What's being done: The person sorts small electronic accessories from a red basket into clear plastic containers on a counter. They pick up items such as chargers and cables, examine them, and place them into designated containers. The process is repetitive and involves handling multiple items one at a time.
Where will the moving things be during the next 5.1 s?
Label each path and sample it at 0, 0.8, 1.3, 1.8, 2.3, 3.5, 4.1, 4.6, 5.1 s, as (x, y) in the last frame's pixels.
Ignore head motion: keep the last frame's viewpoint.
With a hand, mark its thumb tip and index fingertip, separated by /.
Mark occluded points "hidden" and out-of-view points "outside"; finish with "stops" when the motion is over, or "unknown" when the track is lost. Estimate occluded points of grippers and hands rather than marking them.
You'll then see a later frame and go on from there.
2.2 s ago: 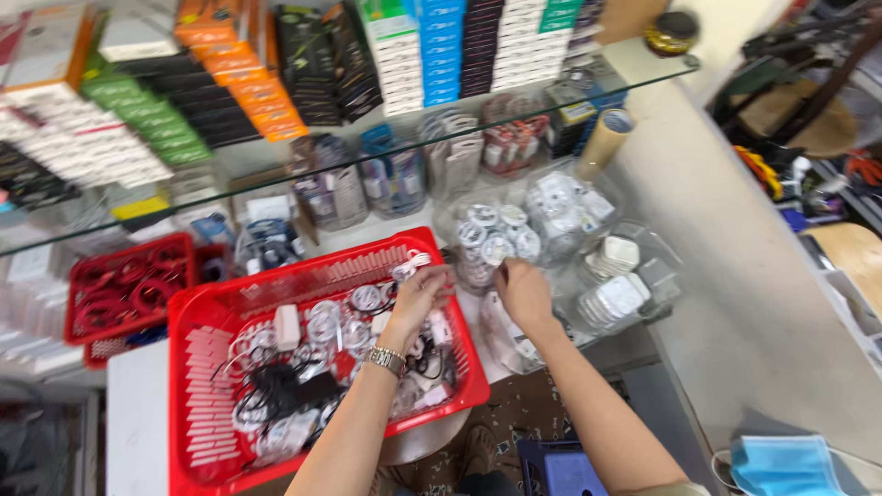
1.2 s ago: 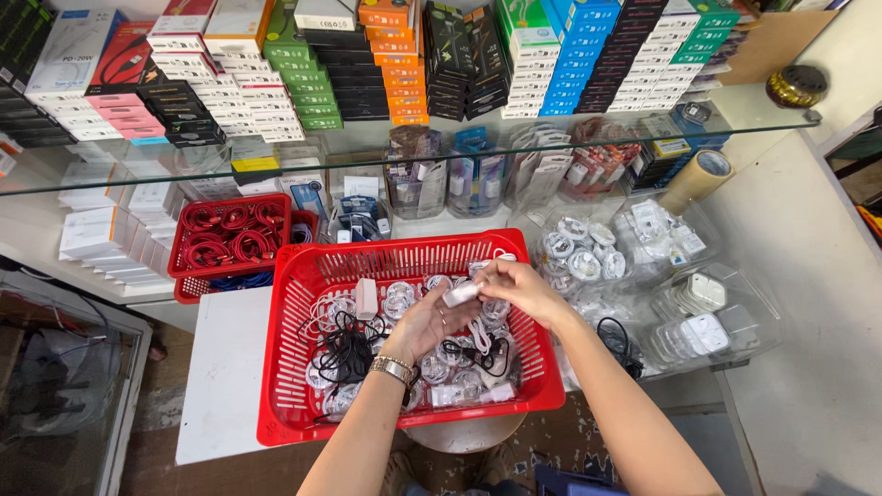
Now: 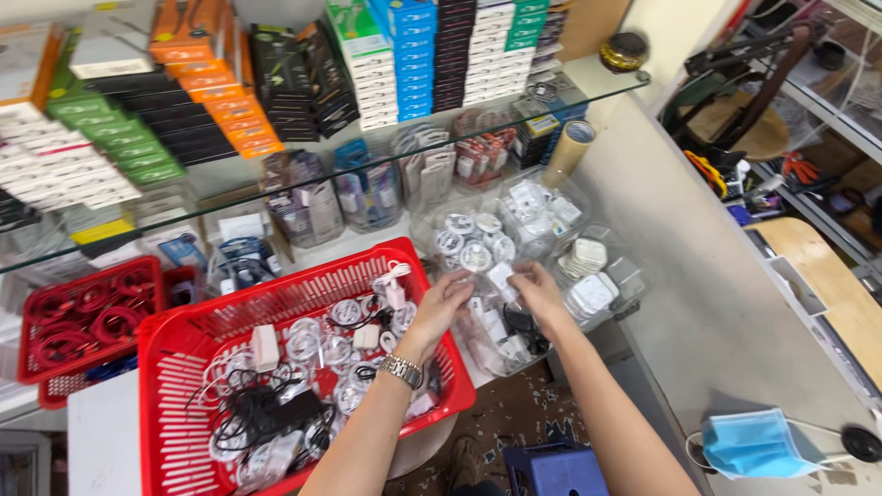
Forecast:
white charger in clear wrap: (503, 281) (495, 312) (495, 312) (495, 312) hidden hidden hidden hidden hidden
white charger in clear wrap: (377, 421) (377, 421) (377, 422) (340, 333) (407, 277) (483, 223) hidden hidden hidden
small white adapter in clear wrap: (420, 405) (420, 405) (420, 405) (420, 405) (420, 405) (420, 405) (420, 405) (412, 407) (385, 356)
left hand: (468, 288)/(470, 272) (364, 304)/(372, 296) (310, 349)/(322, 339) (328, 332)/(342, 332) (395, 282)/(397, 269) (471, 232)/(476, 228) (380, 350)/(386, 359) (396, 396)/(401, 389) (378, 347)/(386, 343)
right hand: (509, 277)/(511, 269) (406, 299)/(405, 294) (391, 424)/(398, 407) (346, 345)/(353, 324) (420, 293)/(415, 280) (481, 231)/(479, 221) (427, 411)/(429, 399) (426, 399)/(424, 395) (394, 335)/(394, 335)

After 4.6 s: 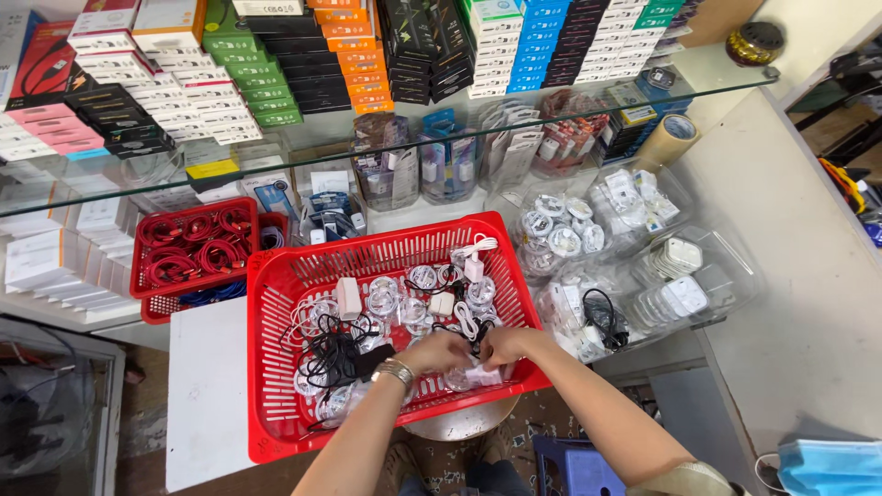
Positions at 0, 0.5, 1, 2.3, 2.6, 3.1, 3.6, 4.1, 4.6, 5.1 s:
small white adapter in clear wrap: (481, 375) (475, 322) (496, 276) (588, 276) (585, 285) (585, 285) (585, 285) hidden hidden hidden
bundled white cable: (466, 320) (466, 320) (466, 320) (466, 320) (466, 320) (466, 320) (457, 306) (455, 270) (459, 250) (473, 248)
left hand: (464, 362)/(468, 356) (461, 312)/(466, 309) (479, 283)/(499, 269) (566, 252)/(562, 234) (531, 249)/(527, 237) (431, 273)/(429, 267) (417, 296)/(421, 291) (446, 268)/(451, 256) (456, 260)/(456, 238) (467, 256)/(467, 237)
right hand: (490, 370)/(486, 365) (480, 303)/(477, 302) (503, 233)/(492, 245) (576, 284)/(590, 272) (585, 244)/(585, 253) (470, 313)/(474, 307) (466, 312)/(461, 298) (467, 284)/(458, 260) (467, 270)/(473, 249) (484, 265)/(492, 240)

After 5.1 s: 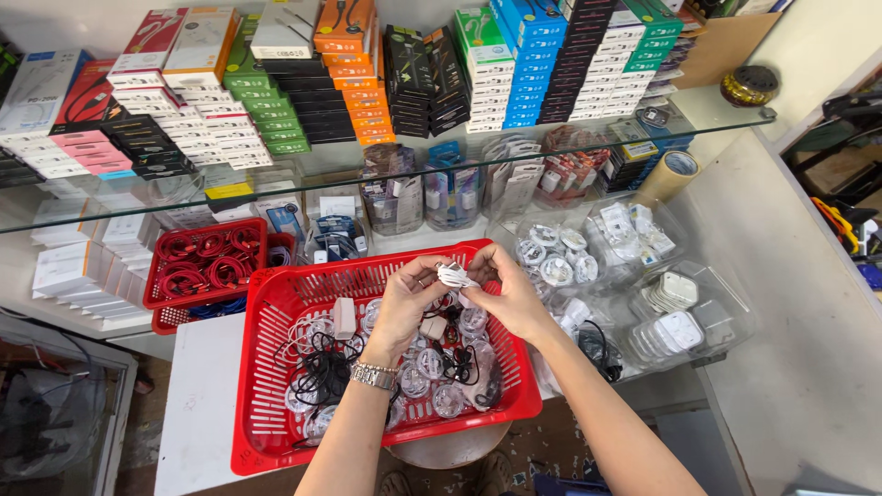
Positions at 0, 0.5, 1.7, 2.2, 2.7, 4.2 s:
bundled white cable: (455, 276) (517, 282) hidden (609, 339) (609, 339) hidden
round coiled white cable pack: (473, 320) (473, 320) hidden hidden (468, 301) (518, 251)
left hand: (449, 283)/(450, 265) (512, 288)/(519, 271) (539, 284)/(546, 277) (427, 308)/(435, 304) (441, 320)/(447, 316) (499, 254)/(499, 252)
right hand: (465, 292)/(474, 269) (521, 298)/(533, 274) (579, 290)/(581, 292) (476, 329)/(480, 322) (474, 302)/(476, 294) (529, 249)/(526, 241)

